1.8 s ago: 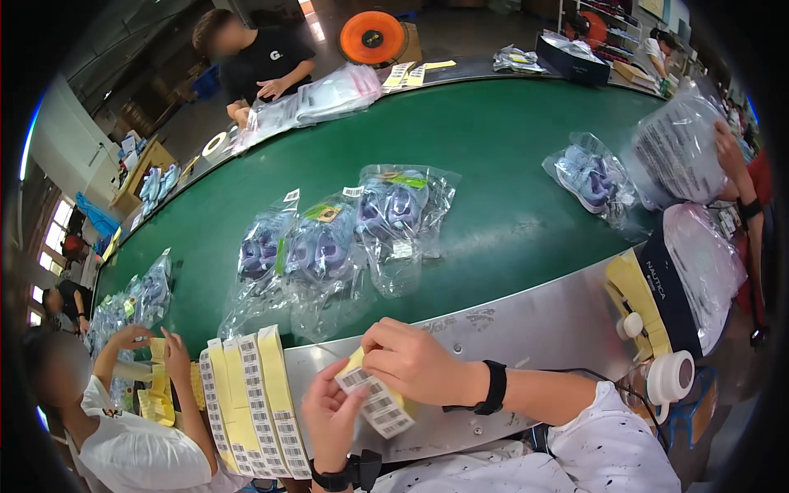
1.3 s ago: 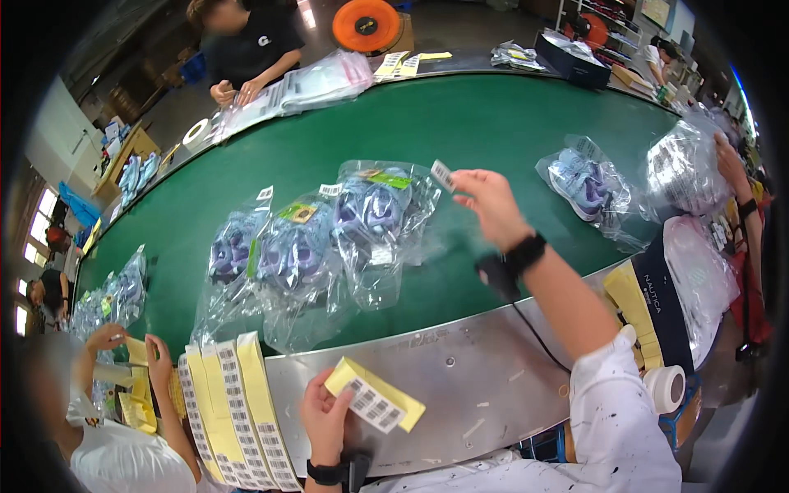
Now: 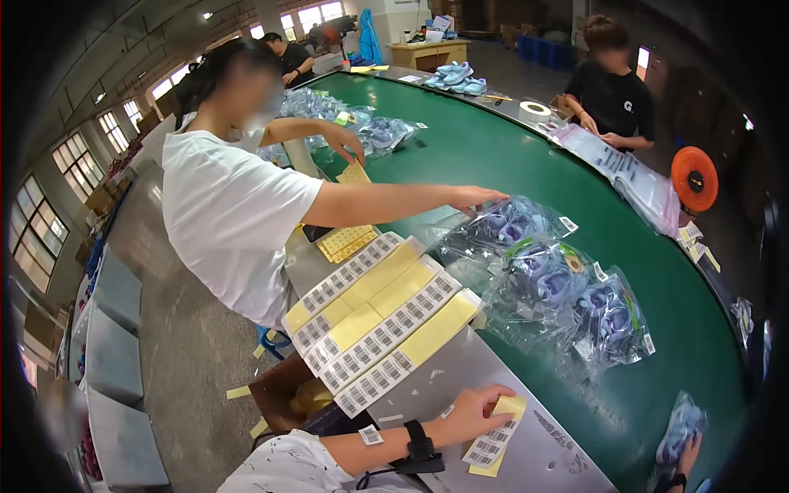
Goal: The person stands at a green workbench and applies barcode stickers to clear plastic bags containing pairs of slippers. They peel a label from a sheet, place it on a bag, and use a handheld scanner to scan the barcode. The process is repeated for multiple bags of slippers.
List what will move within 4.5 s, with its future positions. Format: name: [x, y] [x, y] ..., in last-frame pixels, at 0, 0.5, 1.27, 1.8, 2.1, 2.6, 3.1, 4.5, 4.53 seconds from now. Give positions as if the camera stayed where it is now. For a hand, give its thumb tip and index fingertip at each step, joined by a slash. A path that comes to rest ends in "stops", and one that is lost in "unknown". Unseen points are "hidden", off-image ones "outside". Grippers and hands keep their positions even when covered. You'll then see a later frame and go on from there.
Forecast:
yellow barcode label strip: [496, 435] [481, 412] [474, 428] [470, 426] [470, 428] [469, 425] [473, 426] [498, 460] [484, 450]
bagged blue slippers: [679, 434] [604, 359] [606, 364] [592, 346] [595, 347] [595, 343] [571, 315] stops
bagged blue slippers: hidden [691, 455] [691, 455] [691, 455] [691, 455] [691, 455] [690, 450] [643, 407] [643, 407]
white barcode sticker: hidden hidden hidden [673, 370] [692, 378] [666, 367] [650, 345] stops
left hand: [507, 415]/[513, 394] [482, 411]/[490, 390] [482, 408]/[490, 386] [478, 402]/[485, 383] [473, 400]/[483, 383] [474, 395]/[483, 381] [484, 405]/[492, 380] [487, 436]/[498, 406] [485, 433]/[496, 402]
right hand: [692, 437]/[702, 428] [588, 399]/[599, 383] [636, 398]/[644, 391] [630, 361]/[651, 358] [653, 362]/[662, 358] [638, 346]/[639, 348] [684, 449]/[689, 445] [541, 454]/[544, 453] [552, 453]/[555, 453]

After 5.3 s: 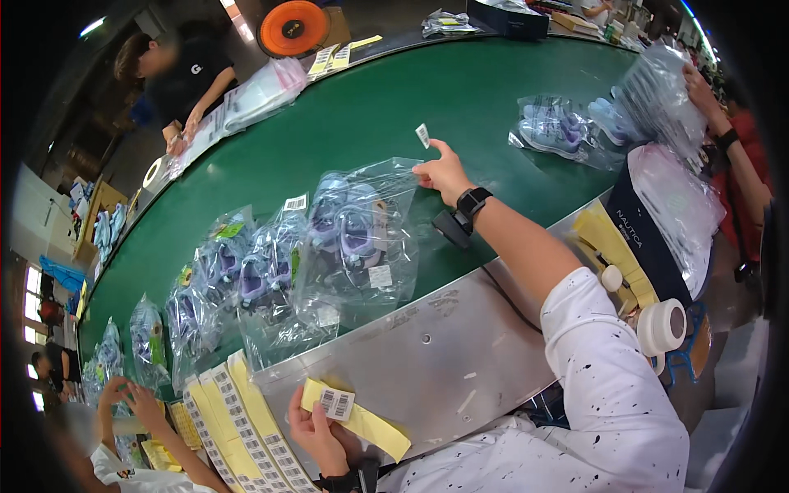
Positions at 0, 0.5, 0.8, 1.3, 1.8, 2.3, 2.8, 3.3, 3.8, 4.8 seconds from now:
yellow barcode label strip: [353, 418] [355, 416] [355, 413] [352, 410] [354, 411] [359, 419] [365, 418] [359, 396] [375, 403] [380, 403]
bagged blue slippers: [350, 229] [345, 230] [342, 229] [312, 244] stops
bagged blue slippers: [555, 131] [555, 131] [555, 131] [542, 131] [375, 222] [375, 222] [375, 222] [375, 222] [365, 231] [338, 236]
white barcode sticker: [423, 136] [393, 158] [397, 166] [320, 196] stops
white barcode sticker: hidden hidden hidden hidden [337, 389] [348, 397] [352, 394] [426, 98] [431, 145] [396, 181]
left hand: [318, 404]/[302, 387] [316, 403]/[302, 386] [317, 403]/[304, 385] [329, 400]/[297, 382] [333, 401]/[322, 385] [353, 399]/[343, 384] [360, 399]/[350, 384] [336, 386]/[315, 371] [333, 385]/[316, 371] [340, 384]/[321, 369]
right hand: [416, 162]/[429, 140] [396, 159]/[403, 157] [396, 168]/[401, 160] [537, 131]/[535, 122] [358, 388]/[340, 376] [373, 381]/[361, 377] [371, 383]/[363, 377] [421, 123]/[431, 108] [427, 172]/[436, 151] [466, 138]/[473, 116]

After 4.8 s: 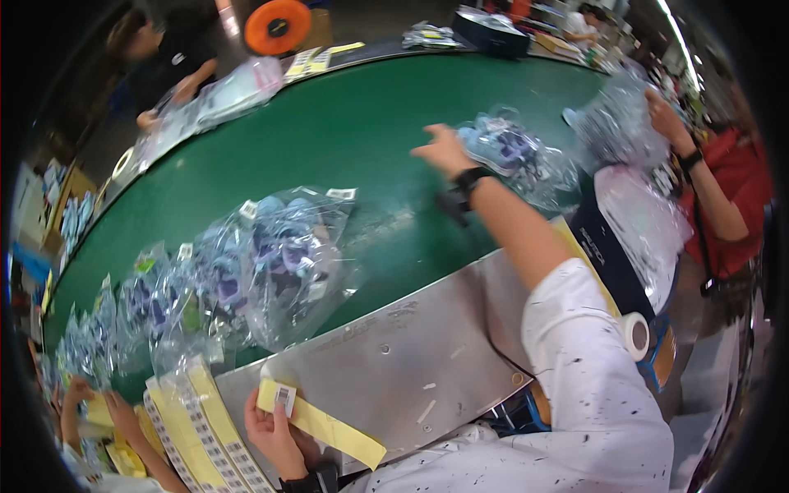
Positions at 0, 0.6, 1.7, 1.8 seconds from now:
yellow barcode label strip: [319, 424] [325, 415] [330, 412] [331, 409]
bagged blue slippers: [508, 148] [374, 204] [305, 268] [305, 268]
white barcode sticker: [284, 399] [292, 387] [336, 389] [331, 394]
left hand: [278, 404]/[259, 388] [283, 396]/[276, 380] [333, 395]/[315, 368] [331, 397]/[312, 369]
right hand: [417, 150]/[427, 127] [375, 206]/[362, 176] [349, 377]/[345, 377] [350, 379]/[346, 379]

